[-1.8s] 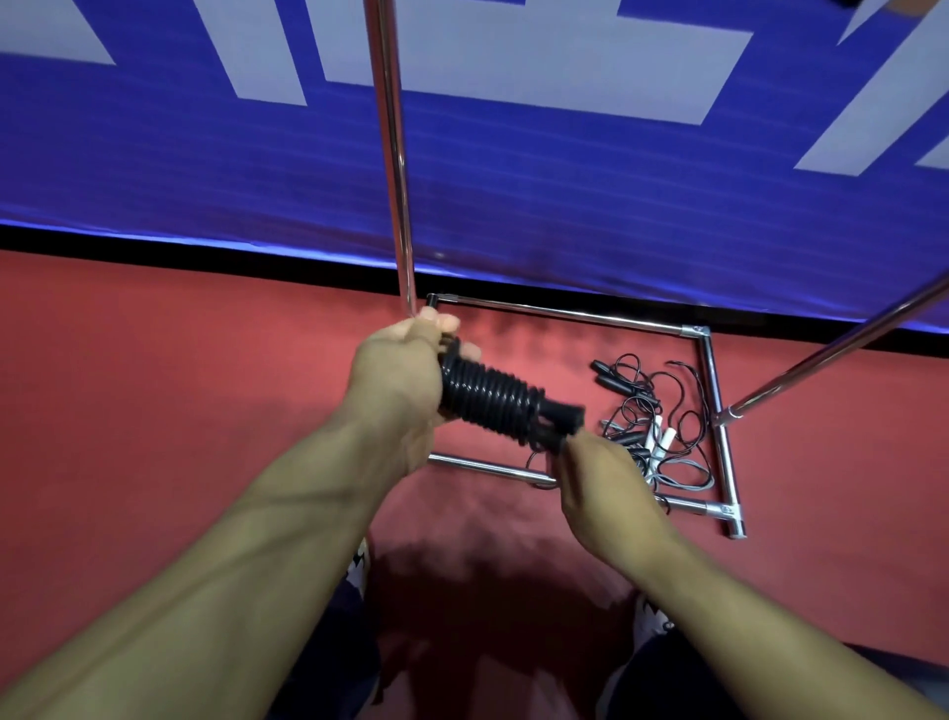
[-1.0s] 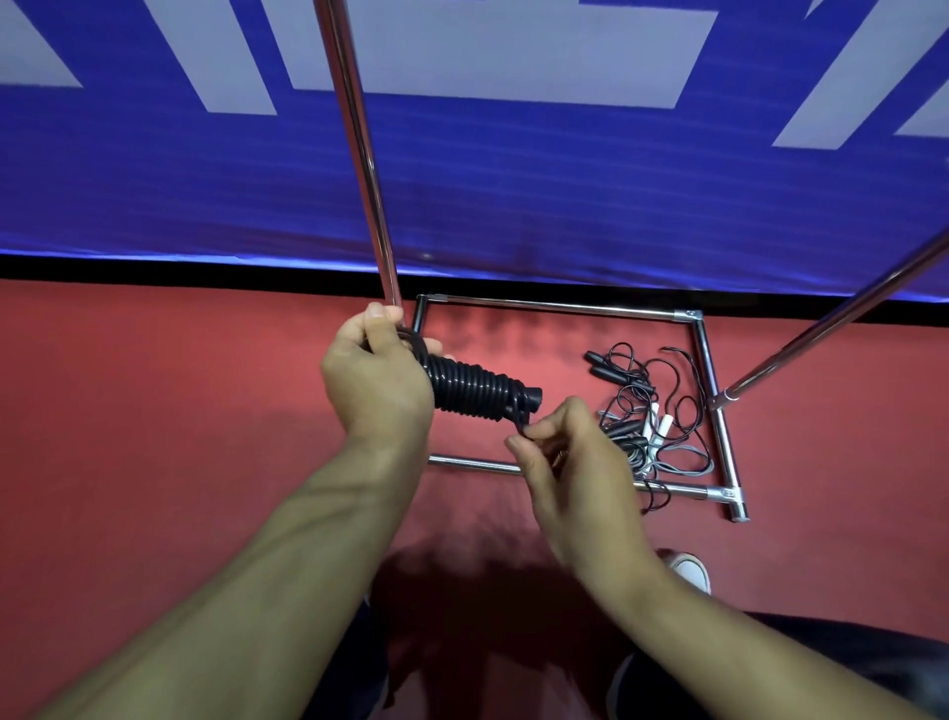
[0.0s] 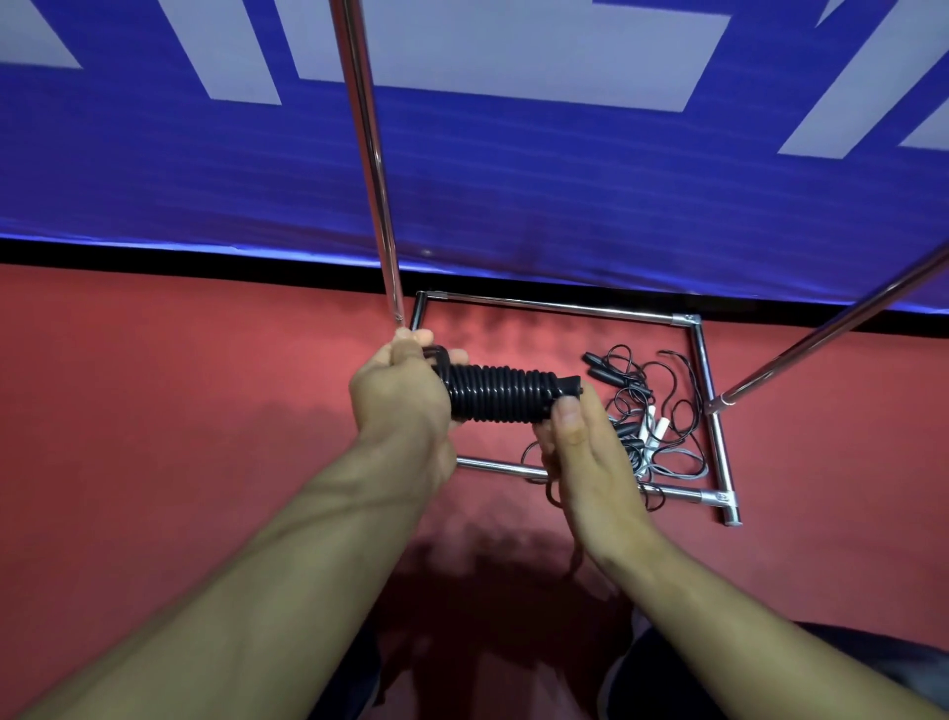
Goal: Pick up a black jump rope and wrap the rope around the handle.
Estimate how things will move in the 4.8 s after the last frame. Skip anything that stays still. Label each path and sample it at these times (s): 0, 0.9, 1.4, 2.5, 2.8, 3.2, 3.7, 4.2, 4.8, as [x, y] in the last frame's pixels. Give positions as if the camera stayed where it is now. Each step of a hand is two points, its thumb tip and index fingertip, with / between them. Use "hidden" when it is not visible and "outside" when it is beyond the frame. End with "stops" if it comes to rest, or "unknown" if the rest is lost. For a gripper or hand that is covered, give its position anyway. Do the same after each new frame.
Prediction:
black jump rope with tightly coiled cord: [500, 393] [462, 357] [421, 340] [483, 412] [450, 377] [477, 442] [462, 399] [496, 393] [496, 396]
left hand: [399, 330]/[430, 335] [356, 291]/[394, 296] [310, 285]/[347, 285] [415, 319]/[444, 332] [373, 306]/[401, 311] [423, 311]/[452, 339] [384, 285]/[419, 300] [395, 293]/[430, 304] [390, 307]/[426, 316]
right hand: [554, 398]/[529, 412] [506, 443]/[490, 449] [543, 440]/[515, 418] [532, 461]/[508, 480] [511, 466]/[507, 470] [542, 452]/[524, 439] [516, 481]/[524, 468] [533, 465]/[541, 461] [519, 450]/[499, 469]

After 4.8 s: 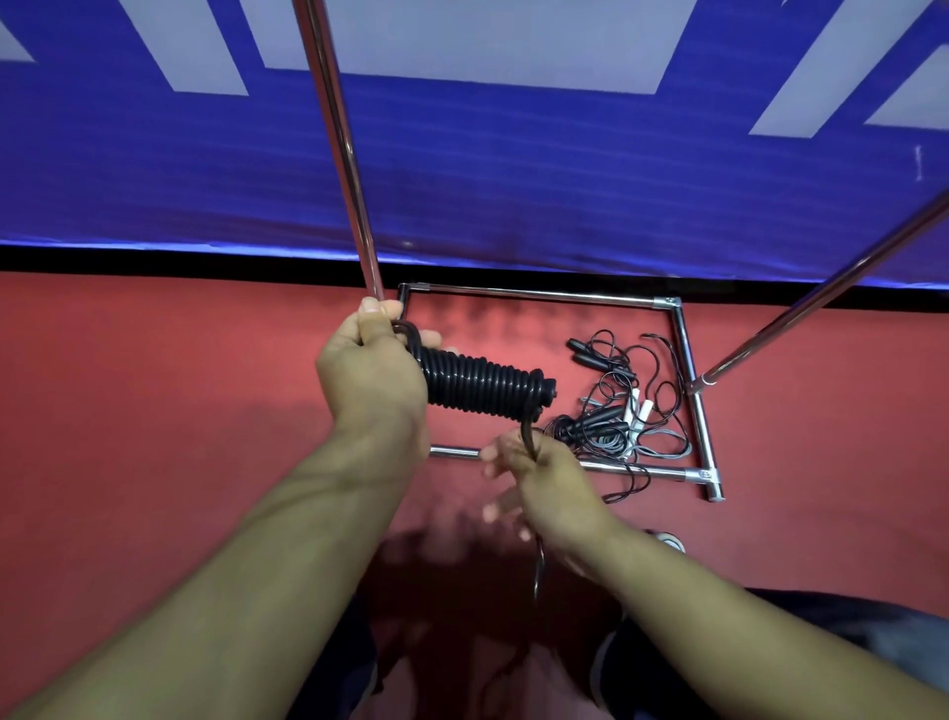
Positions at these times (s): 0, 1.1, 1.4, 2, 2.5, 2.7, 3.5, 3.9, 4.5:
black jump rope with tightly coiled cord: [477, 384] [480, 469] [465, 411] [481, 377] [474, 390] [492, 387] [500, 407] [504, 471] [484, 444]
left hand: [366, 299]/[403, 307] [459, 330]/[478, 361] [416, 297]/[445, 317] [383, 294]/[419, 304] [377, 308]/[412, 317] [392, 308]/[427, 317] [394, 308]/[433, 317] [475, 329]/[500, 355] [462, 311]/[466, 331]
right hand: [503, 437]/[484, 456] [537, 387]/[564, 384] [492, 469]/[498, 461] [490, 436]/[471, 469] [462, 476]/[490, 500] [493, 462]/[482, 484] [460, 482]/[445, 502] [512, 455]/[512, 457] [583, 392]/[502, 380]

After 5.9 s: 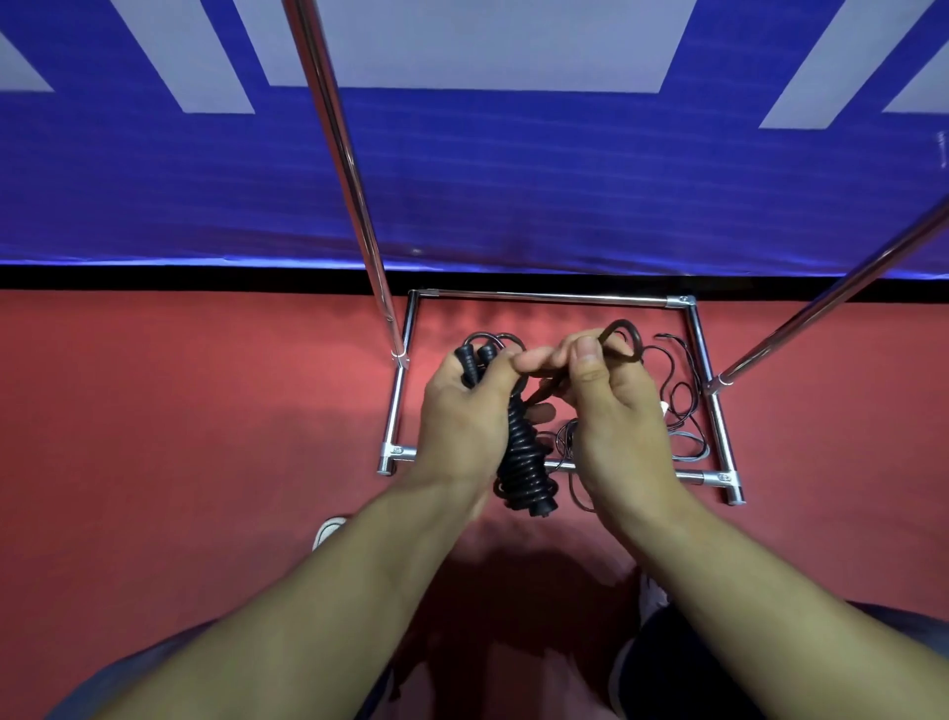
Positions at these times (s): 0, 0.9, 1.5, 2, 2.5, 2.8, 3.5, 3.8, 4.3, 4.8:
black jump rope with tightly coiled cord: [519, 448] [499, 455] [516, 475] [493, 440] [507, 446] [520, 451] [511, 517] [535, 504] [514, 425] [506, 442]
left hand: [521, 344]/[517, 350] [531, 358]/[525, 373] [555, 348]/[549, 371] [523, 324]/[530, 341] [547, 354]/[565, 299] [562, 342]/[553, 351] [580, 443]/[601, 470] [557, 389]/[579, 406] [452, 332]/[475, 345] [506, 323]/[532, 332]
right hand: [578, 334]/[547, 363] [551, 351]/[535, 309] [544, 368]/[535, 315] [535, 365]/[528, 351] [542, 351]/[512, 360] [589, 330]/[592, 345] [556, 351]/[545, 349] [566, 357]/[549, 336] [569, 378]/[547, 419] [546, 352]/[531, 349]

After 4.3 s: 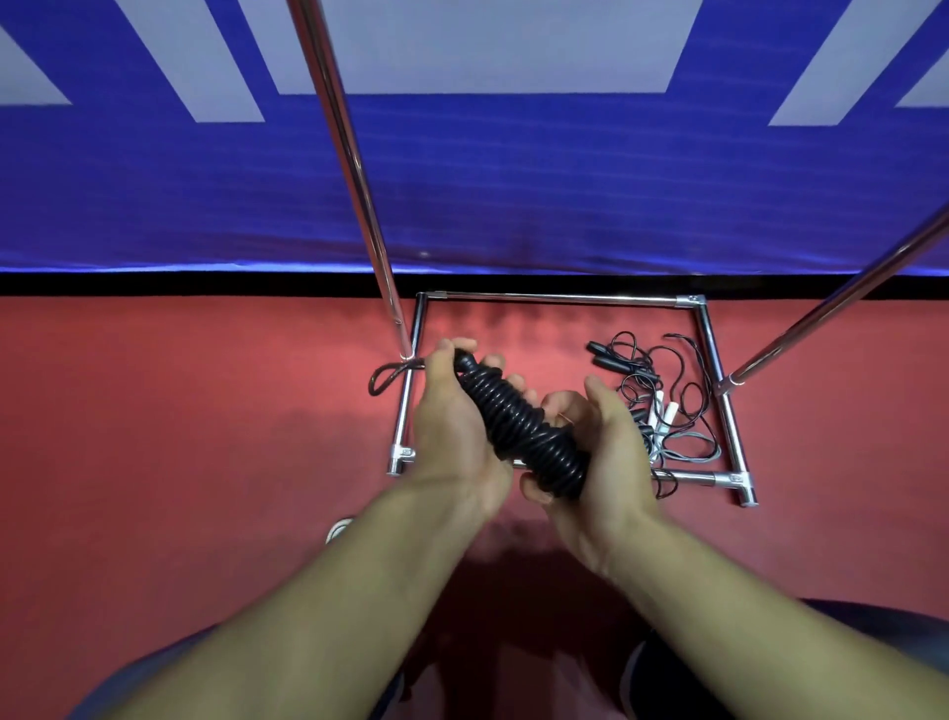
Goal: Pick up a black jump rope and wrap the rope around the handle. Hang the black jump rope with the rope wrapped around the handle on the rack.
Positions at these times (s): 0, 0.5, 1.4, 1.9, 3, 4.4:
black jump rope with tightly coiled cord: [522, 428] [514, 444] [564, 577] outside hidden hidden
left hand: [460, 336]/[483, 349] [513, 326]/[539, 335] [843, 312]/[807, 370] unknown
right hand: [576, 381]/[555, 421] [554, 355]/[539, 352] unknown

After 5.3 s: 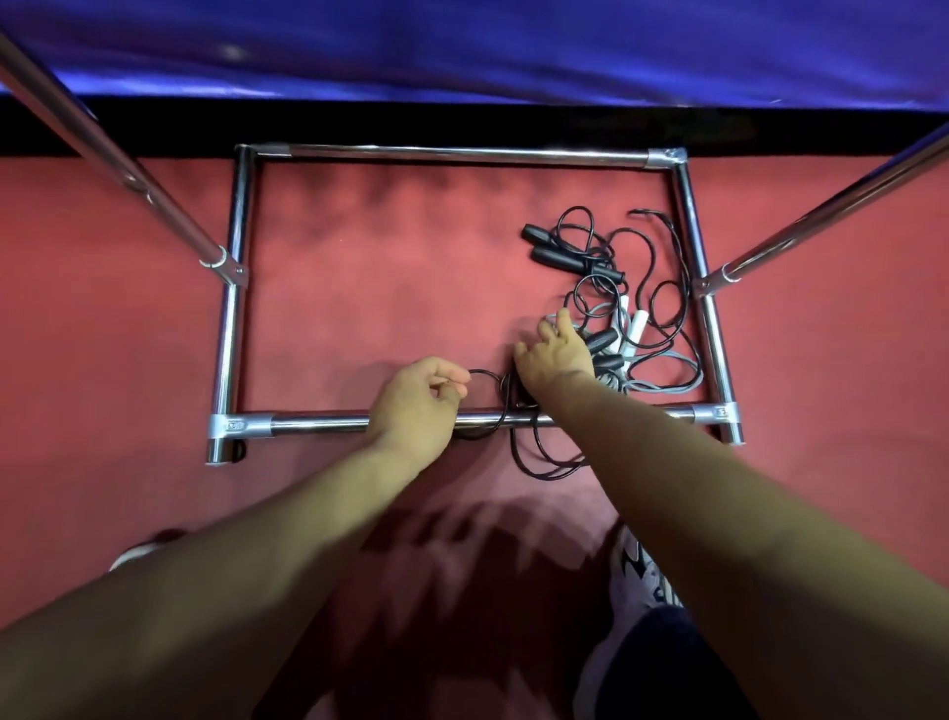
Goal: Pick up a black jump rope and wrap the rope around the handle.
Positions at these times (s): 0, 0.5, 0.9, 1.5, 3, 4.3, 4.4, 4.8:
black jump rope with thick handles: [571, 364] [474, 212] hidden hidden hidden hidden hidden hidden
left hand: [447, 388]/[470, 385] [346, 224]/[392, 191] unknown
right hand: [530, 355]/[526, 337] [512, 231]/[482, 130] unknown

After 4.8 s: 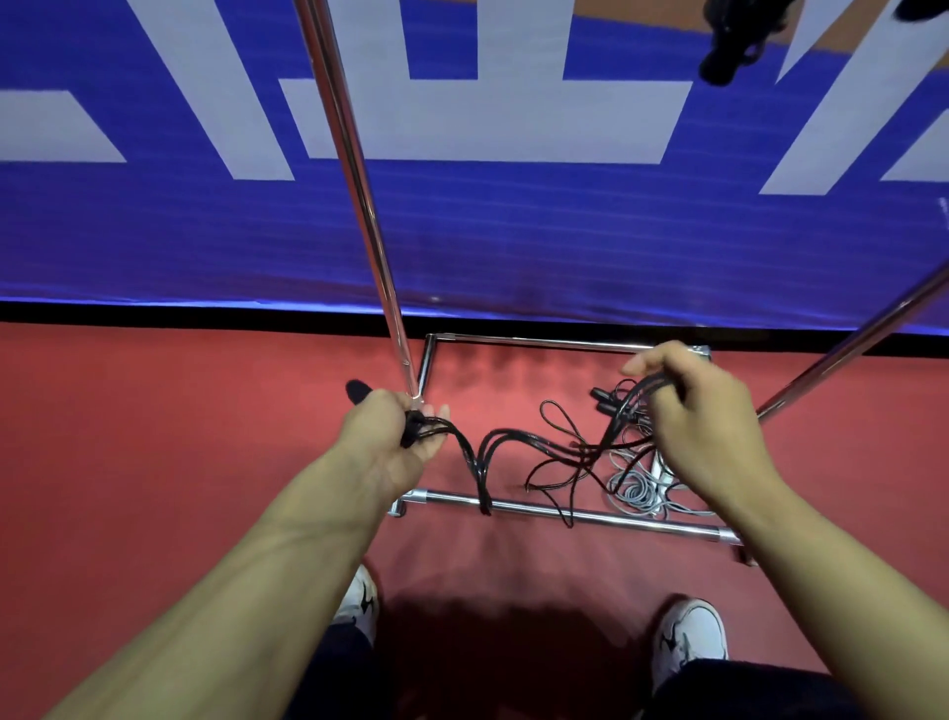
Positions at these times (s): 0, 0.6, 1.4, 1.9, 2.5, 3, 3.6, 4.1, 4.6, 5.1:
black jump rope with thick handles: [415, 426] [479, 402] [533, 410] [463, 389] [371, 374] [436, 425] [475, 419] [483, 415] [475, 413] [498, 437]
left hand: [416, 406]/[423, 399] [498, 365]/[513, 334] [545, 411]/[539, 415] [442, 349]/[449, 345] [387, 334]/[405, 343] [436, 389]/[443, 408] [515, 419]/[517, 430] [504, 412]/[493, 414] [502, 409]/[474, 425] [487, 389]/[505, 435]
right hand: [658, 388]/[622, 369] [541, 436]/[532, 436] [562, 421]/[568, 432] [637, 387]/[630, 385] outside [654, 447]/[638, 398] [581, 398]/[580, 395] [594, 435]/[587, 428] [596, 387]/[583, 442] [580, 418]/[565, 417]

